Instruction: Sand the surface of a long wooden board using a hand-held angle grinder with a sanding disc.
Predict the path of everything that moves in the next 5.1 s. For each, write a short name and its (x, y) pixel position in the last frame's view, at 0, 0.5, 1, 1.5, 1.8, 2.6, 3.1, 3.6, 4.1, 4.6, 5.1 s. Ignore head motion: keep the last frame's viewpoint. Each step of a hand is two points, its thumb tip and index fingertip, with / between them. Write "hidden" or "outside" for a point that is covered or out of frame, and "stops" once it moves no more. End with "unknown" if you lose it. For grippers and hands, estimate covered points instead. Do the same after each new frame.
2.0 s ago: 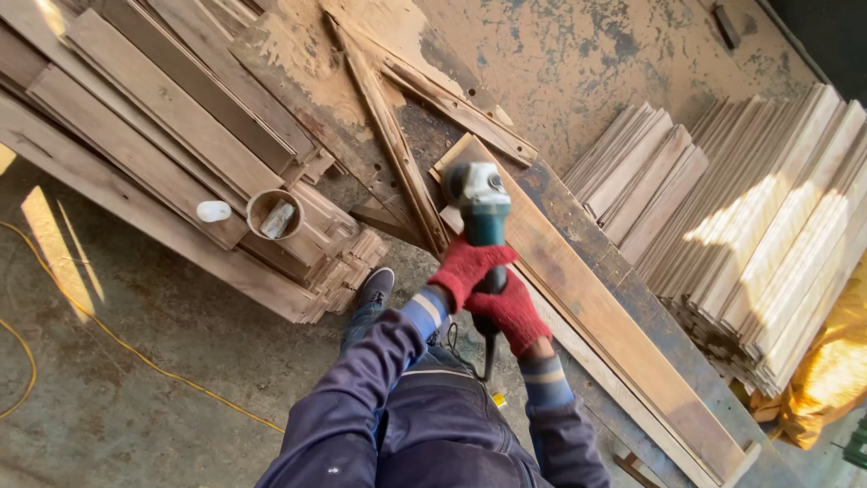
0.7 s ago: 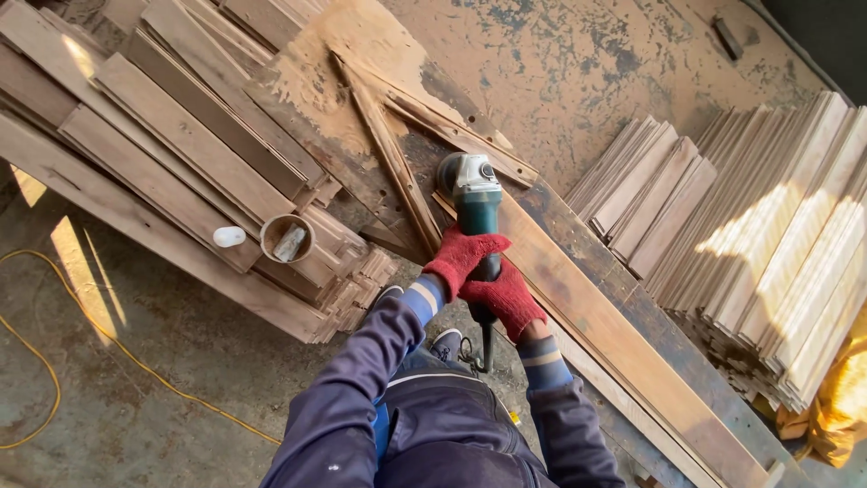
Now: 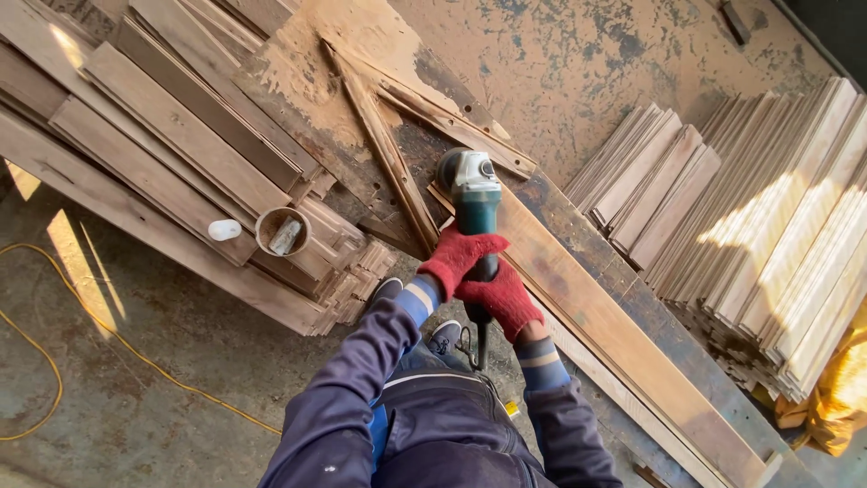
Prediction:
teal angle grinder: (475, 220) (540, 263) (508, 225) (477, 213) (509, 248) (488, 216) (494, 229) (504, 243) (520, 247) (625, 374) (554, 283)
left hand: (507, 242)/(487, 227) (564, 293)/(543, 273) (539, 247)/(518, 231) (515, 214)/(486, 208) (546, 254)/(521, 236) (524, 218)/(498, 209) (525, 234)/(503, 220) (535, 255)/(515, 238) (553, 253)/(531, 235) (641, 406)/(621, 373) (570, 301)/(554, 276)
right hand: (457, 292)/(469, 282) (506, 328)/(519, 321) (489, 295)/(497, 290) (454, 289)/(473, 282) (482, 326)/(498, 318) (473, 267)/(483, 271) (463, 282)/(476, 284) (475, 301)/(487, 299) (491, 299)/(500, 295) (592, 397)/(589, 394) (524, 321)/(527, 316)

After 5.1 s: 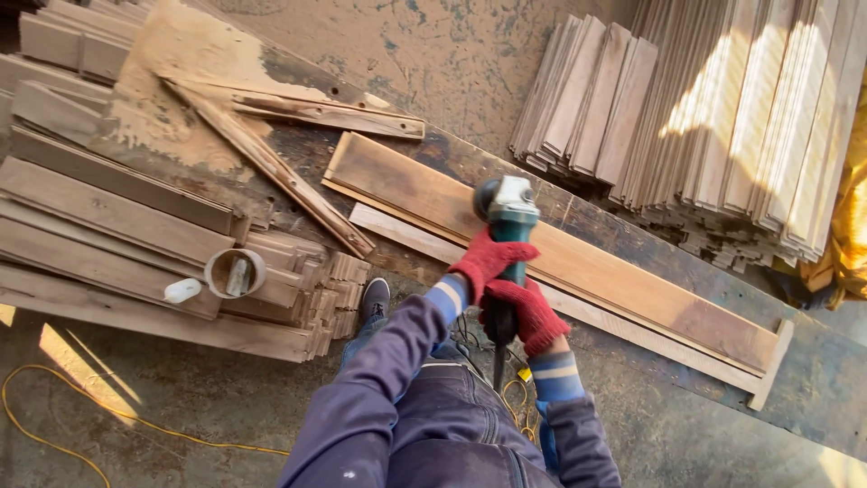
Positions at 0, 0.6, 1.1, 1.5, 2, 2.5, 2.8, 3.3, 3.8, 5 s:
teal angle grinder: (508, 240) (497, 257) (648, 316) (589, 279) (425, 230) (554, 267) (587, 289) (403, 209) (498, 232) (576, 292)
left hand: (532, 251)/(514, 232) (512, 267)/(505, 262) (666, 341)/(637, 317) (598, 297)/(577, 278) (449, 234)/(434, 228) (577, 286)/(555, 268) (612, 314)/(583, 290) (432, 217)/(421, 209) (520, 241)/(505, 227) (595, 320)/(572, 289)
right hand: (480, 288)/(488, 281) (483, 311)/(489, 302) (629, 351)/(627, 343) (565, 319)/(567, 311) (412, 291)/(420, 281) (532, 314)/(535, 310) (573, 323)/(555, 326) (392, 266)/(400, 260) (477, 288)/(484, 285) (549, 332)/(554, 323)

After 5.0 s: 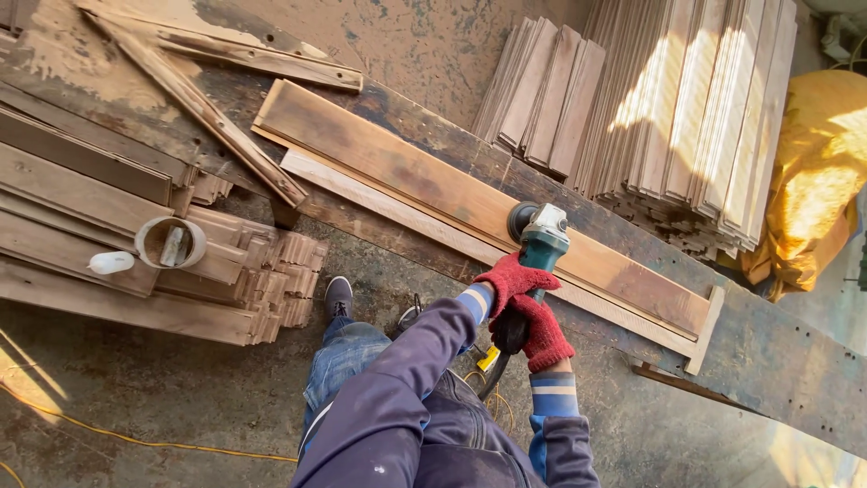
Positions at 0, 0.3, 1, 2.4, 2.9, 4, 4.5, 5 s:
teal angle grinder: (535, 262) (498, 249) (416, 214) (596, 310) (546, 280) (405, 221) (537, 290) (569, 308)
left hand: (555, 288)/(534, 263) (523, 273)/(505, 251) (445, 226)/(433, 212) (613, 334)/(589, 313) (569, 311)/(548, 283) (428, 230)/(413, 221) (555, 317)/(538, 292) (587, 337)/(568, 309)
right hand: (508, 298)/(514, 292) (470, 287)/(478, 284) (379, 261)/(392, 259) (564, 339)/(567, 336) (519, 320)/(524, 314) (378, 274)/(389, 266) (506, 327)/(510, 324) (541, 342)/(544, 339)

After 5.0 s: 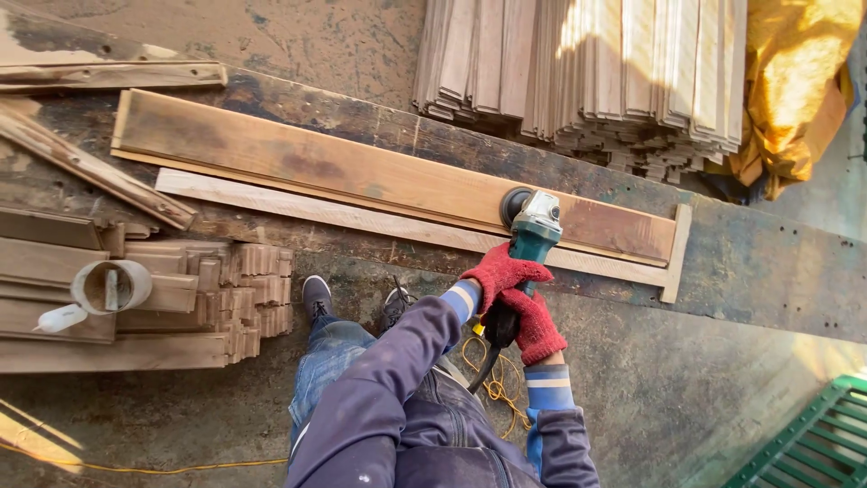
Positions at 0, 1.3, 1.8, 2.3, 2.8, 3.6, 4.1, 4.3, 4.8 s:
teal angle grinder: (526, 252) (500, 236) (538, 235) (455, 213) (521, 234) (437, 207) (308, 179) (314, 179) (392, 194)
left hand: (548, 278)/(529, 253) (524, 261)/(507, 242) (560, 260)/(540, 238) (485, 229)/(466, 217) (551, 259)/(527, 238) (465, 222)/(448, 209) (342, 184)/(335, 177) (349, 186)/(342, 182) (412, 207)/(404, 195)
right hand: (501, 293)/(507, 289) (469, 281)/(477, 275) (511, 274)/(519, 271) (430, 263)/(439, 256) (493, 278)/(501, 273) (405, 256)/(425, 249) (271, 237)/(293, 225) (281, 238)/(304, 227) (345, 239)/(387, 233)

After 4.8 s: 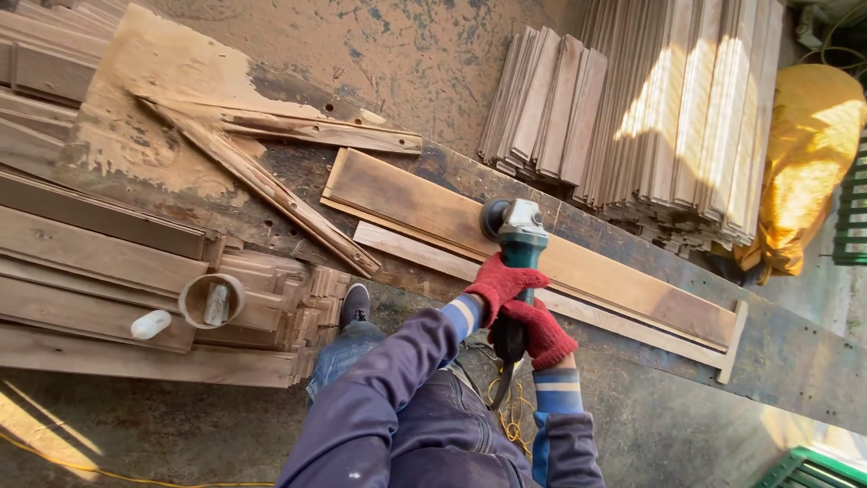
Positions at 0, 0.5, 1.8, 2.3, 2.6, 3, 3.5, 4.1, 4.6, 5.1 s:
teal angle grinder: (519, 262) (532, 275) (489, 247) (501, 273) (419, 238) (398, 226) (548, 287) (510, 287) (536, 303) (586, 328)
left hand: (533, 275)/(514, 258) (550, 290)/(531, 272) (509, 256)/(491, 242) (522, 290)/(503, 270) (446, 244)/(427, 234) (425, 229)/(408, 223) (562, 304)/(541, 283) (532, 303)/(510, 283) (559, 321)/(537, 300) (604, 338)/(586, 328)
right hand: (493, 303)/(509, 296) (511, 321)/(517, 312) (467, 305)/(472, 290) (479, 326)/(485, 314) (410, 302)/(414, 287) (388, 290)/(392, 276) (523, 331)/(529, 324) (493, 343)/(496, 327) (515, 356)/(516, 343) (566, 371)/(566, 361)

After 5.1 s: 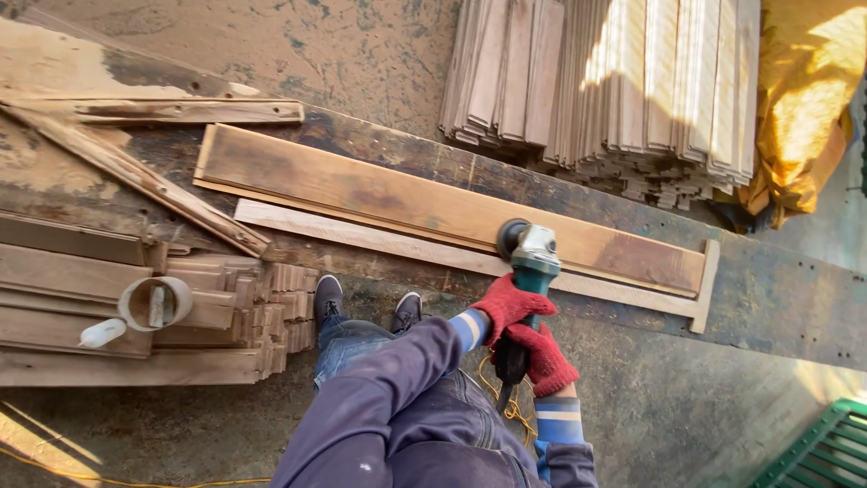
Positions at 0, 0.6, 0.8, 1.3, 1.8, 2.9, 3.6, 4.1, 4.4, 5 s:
teal angle grinder: (528, 286) (489, 260) (442, 245) (413, 237) (421, 239) (303, 213) (306, 206) (382, 224) (373, 223) (325, 215)
left hand: (549, 295)/(535, 287) (515, 280)/(496, 259) (471, 258)/(453, 243) (439, 238)/(426, 228) (449, 246)/(437, 232) (340, 208)/(330, 205) (340, 194)/(329, 194) (403, 228)/(396, 212) (398, 224)/(388, 214) (355, 210)/(344, 205)
right hand: (504, 332)/(509, 323) (470, 308)/(479, 301) (419, 301)/(429, 288) (393, 293)/(403, 282) (391, 295)/(405, 289) (281, 273)/(296, 262) (285, 263)/(303, 253) (379, 276)/(380, 273) (348, 283)/(369, 275) (310, 270)/(327, 263)

